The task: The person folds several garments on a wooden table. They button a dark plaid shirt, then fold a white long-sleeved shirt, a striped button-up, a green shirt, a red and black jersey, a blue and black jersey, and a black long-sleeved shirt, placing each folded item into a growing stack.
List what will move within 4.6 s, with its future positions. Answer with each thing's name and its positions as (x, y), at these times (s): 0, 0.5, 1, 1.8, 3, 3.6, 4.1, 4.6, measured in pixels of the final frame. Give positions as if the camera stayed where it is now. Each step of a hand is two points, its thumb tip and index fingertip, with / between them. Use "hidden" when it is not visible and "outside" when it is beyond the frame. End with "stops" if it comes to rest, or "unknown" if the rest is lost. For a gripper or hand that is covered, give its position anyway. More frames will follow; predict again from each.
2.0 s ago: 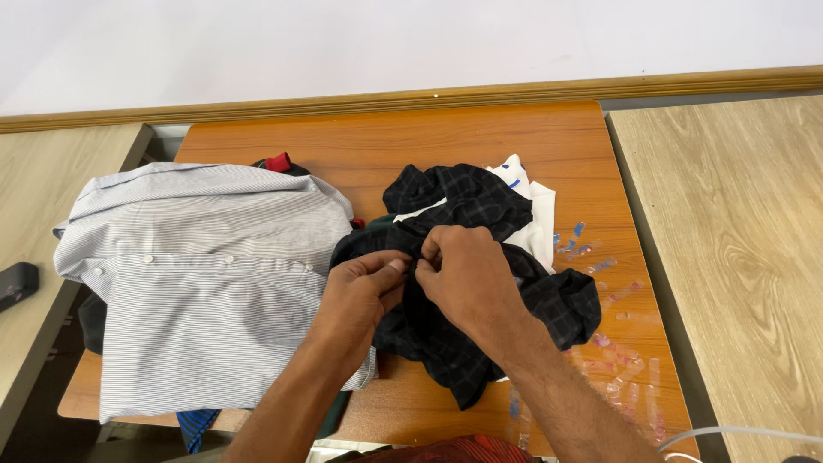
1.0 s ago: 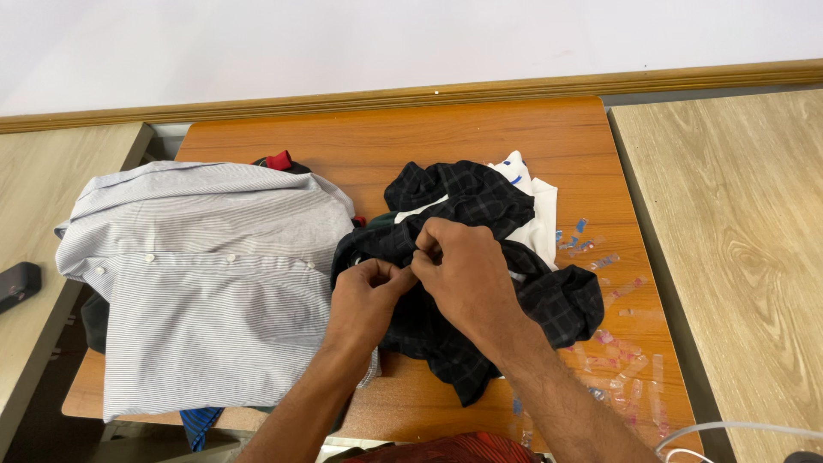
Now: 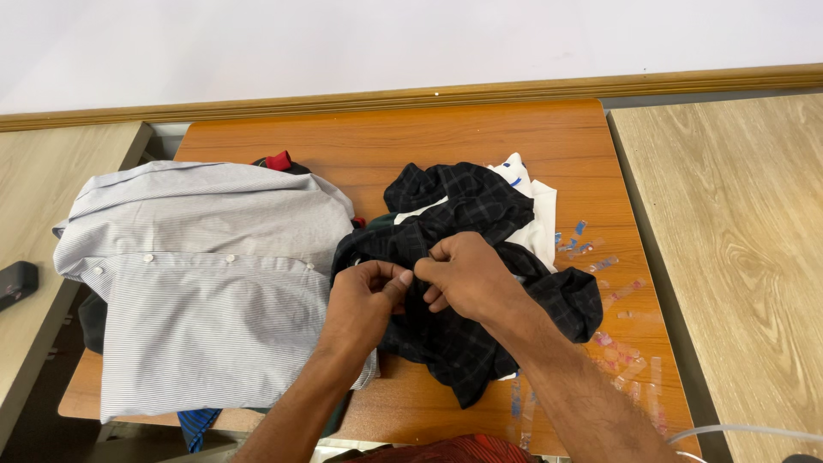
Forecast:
dark plaid shirt: (465, 277) (464, 277) (463, 277) (464, 278) (414, 244) (394, 269) (416, 281) (416, 285)
left hand: (409, 277)/(411, 284) (408, 264)/(417, 279) (420, 252)/(429, 267) (429, 288)/(417, 286) (302, 174)/(311, 175) (284, 172)/(279, 165) (394, 245)/(391, 246) (403, 275)/(397, 278)
right hand: (418, 266)/(424, 280) (413, 269)/(421, 279) (438, 240)/(449, 246) (415, 260)/(411, 251) (458, 148)/(466, 155) (422, 190)/(433, 196) (402, 227)/(412, 224) (395, 255)/(404, 248)

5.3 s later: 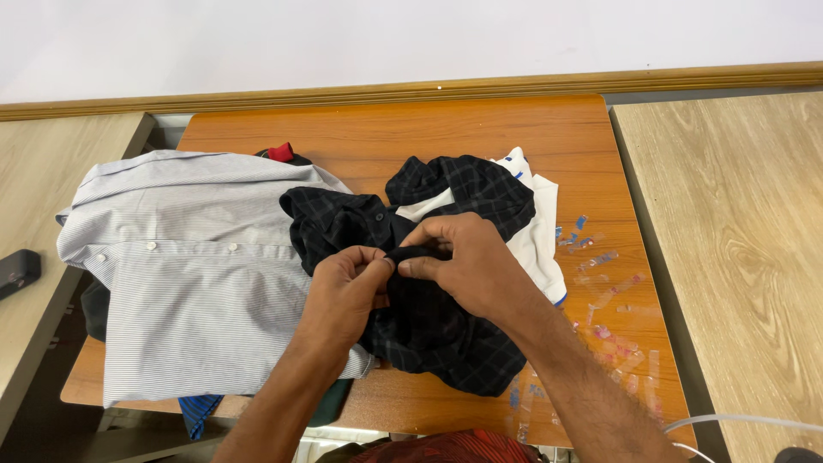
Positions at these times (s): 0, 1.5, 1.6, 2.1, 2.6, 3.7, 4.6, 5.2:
dark plaid shirt: (418, 280) (407, 270) (406, 274) (420, 272) (416, 274) (418, 275) (422, 267) (430, 261)
left hand: (390, 261)/(395, 271) (366, 216)/(367, 214) (380, 222)/(381, 215) (408, 247)/(397, 236) (403, 253)/(399, 252) (401, 256)/(395, 259) (414, 274)/(409, 271) (428, 284)/(436, 273)
right hand: (402, 269)/(403, 255) (416, 206)/(425, 189) (383, 221)/(395, 186) (407, 240)/(414, 227) (406, 252)/(413, 235) (409, 263)/(416, 253) (413, 203)/(412, 205) (421, 183)/(423, 196)

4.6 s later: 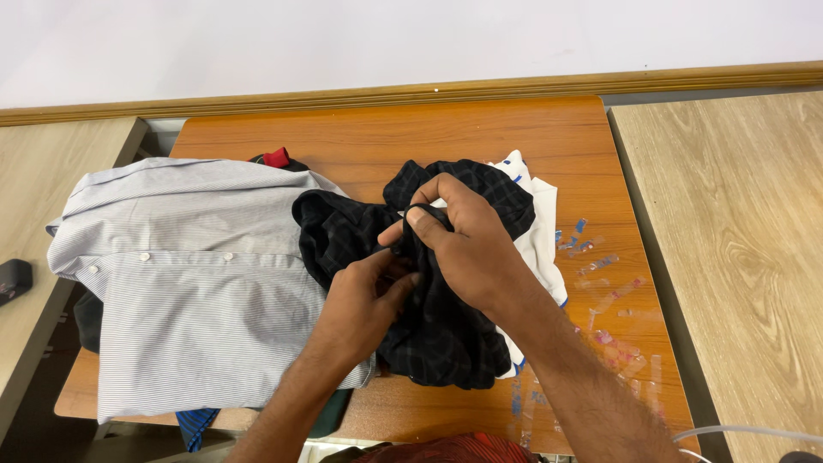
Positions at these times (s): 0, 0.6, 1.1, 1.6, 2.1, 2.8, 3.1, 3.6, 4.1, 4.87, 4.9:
left hand: (414, 283)/(408, 280) (427, 294)/(435, 282) (400, 258)/(402, 270) (403, 264)/(413, 274) (401, 276)/(401, 288) (409, 266)/(404, 275) (395, 247)/(383, 247) (407, 309)/(398, 316) (315, 250)/(335, 258) (363, 231)/(371, 218) (369, 224)/(381, 210)
right hand: (412, 212)/(410, 214) (419, 193)/(422, 206) (455, 212)/(462, 208) (400, 277)/(399, 260) (414, 278)/(410, 270) (415, 264)/(424, 263) (408, 250)/(418, 249) (430, 231)/(435, 231) (453, 298)/(461, 258) (452, 311)/(478, 226) (449, 313)/(478, 217)

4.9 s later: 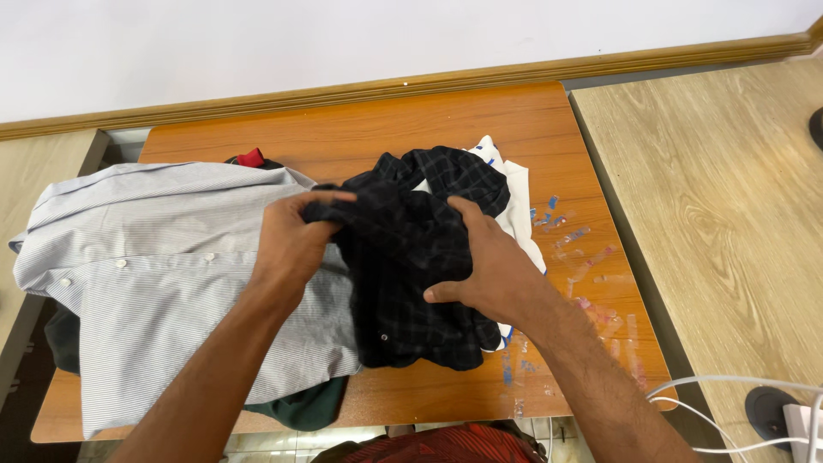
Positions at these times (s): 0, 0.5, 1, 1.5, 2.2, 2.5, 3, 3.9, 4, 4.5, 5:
dark plaid shirt: (411, 252) (456, 253) (484, 206) (563, 162) (753, 193) stops
white shirt with blue trim: (514, 225) (514, 225) (514, 225) (514, 225) (514, 225) (514, 225) (475, 206) (422, 180) (413, 186) (437, 254) (396, 233)
left hand: (348, 217)/(359, 202) (407, 280)/(368, 174) (423, 239)/(417, 212) (467, 194)/(485, 174) (413, 281)/(398, 263) (419, 293)/(411, 288) (426, 228)/(444, 233) (369, 214)/(331, 155) (349, 195)/(351, 163) (382, 223)/(395, 184) (286, 120)/(284, 142)
right hand: (433, 299)/(455, 204) (465, 229)/(457, 212) (519, 156)/(517, 161) (549, 181)/(535, 173) (583, 268)/(605, 269) (482, 284)/(491, 262) (481, 217)/(458, 246) (449, 222)/(430, 182) (444, 228)/(430, 197) (400, 228)/(386, 156) (459, 243)/(467, 218)

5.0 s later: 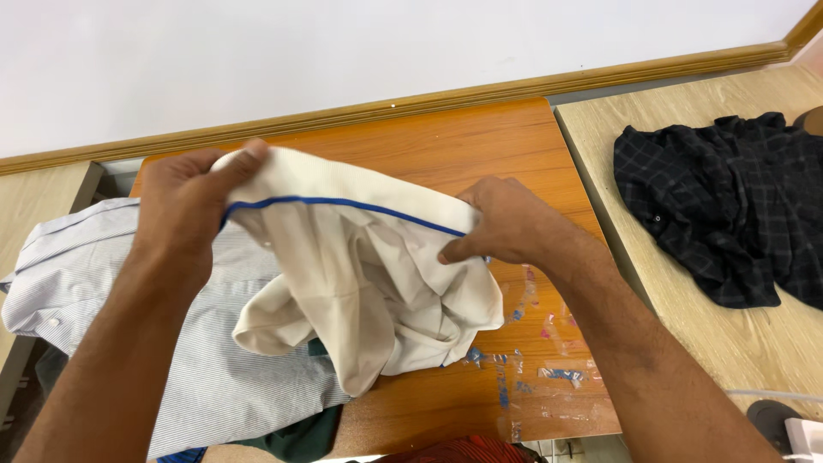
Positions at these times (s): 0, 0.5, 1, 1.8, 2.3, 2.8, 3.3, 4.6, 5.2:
white shirt with blue trim: (366, 264) (434, 257) (440, 231) (503, 245) (680, 200) (646, 205) stops
grey striped button-up shirt: (186, 315) (186, 315) (186, 315) (186, 315) (186, 315) (186, 315) (197, 314) (163, 309) (227, 282)
left hand: (261, 150)/(262, 170) (349, 334)/(359, 292) (402, 312)/(368, 191) (441, 171)/(455, 184) (355, 305)/(343, 268) (274, 306)/(241, 255) (157, 308)/(46, 296) (264, 244)/(281, 221) (212, 254)/(203, 242)
right hand: (442, 262)/(451, 236) (526, 140)/(518, 149) (495, 119)/(457, 138) (519, 172)/(537, 122) (672, 153)/(759, 135) (425, 293)/(445, 268) (397, 297)/(414, 273) (283, 278)/(299, 244) (375, 188)/(381, 195)

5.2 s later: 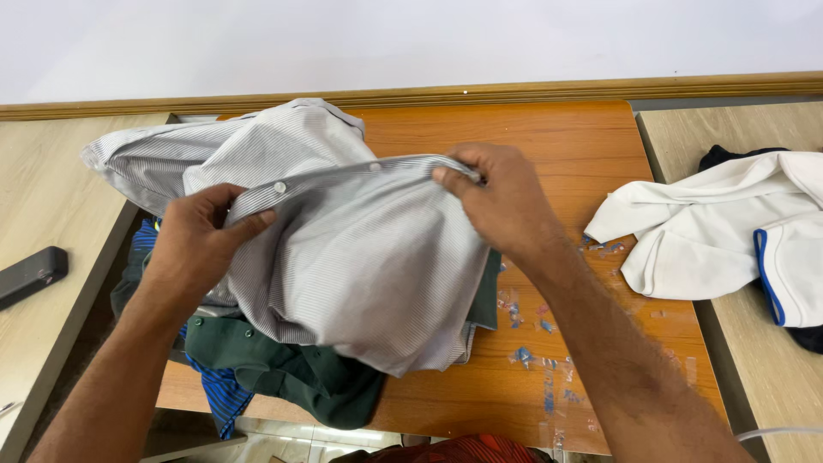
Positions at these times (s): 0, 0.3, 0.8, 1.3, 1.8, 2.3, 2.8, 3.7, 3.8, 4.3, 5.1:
grey striped button-up shirt: (328, 238) (367, 226) (379, 230) (409, 229) (434, 228) (477, 236) (507, 236) (512, 203) (524, 182) (554, 157) (706, 133)
left hand: (270, 219)/(261, 207) (289, 223)/(269, 201) (345, 194)/(329, 201) (293, 228)/(220, 218) (315, 159)/(298, 168) (454, 158)/(432, 115) (517, 226)/(501, 194) (534, 193)/(485, 111) (523, 231)/(451, 84) (496, 133)/(478, 108) (427, 332)/(443, 263)
right hand: (439, 176)/(442, 184) (525, 145)/(526, 143) (409, 246)/(435, 135) (423, 198)/(437, 204) (415, 239)/(462, 153) (512, 197)/(486, 172) (541, 138)/(523, 139) (580, 163)/(546, 166) (622, 136)/(565, 140) (590, 106)/(594, 67) outside

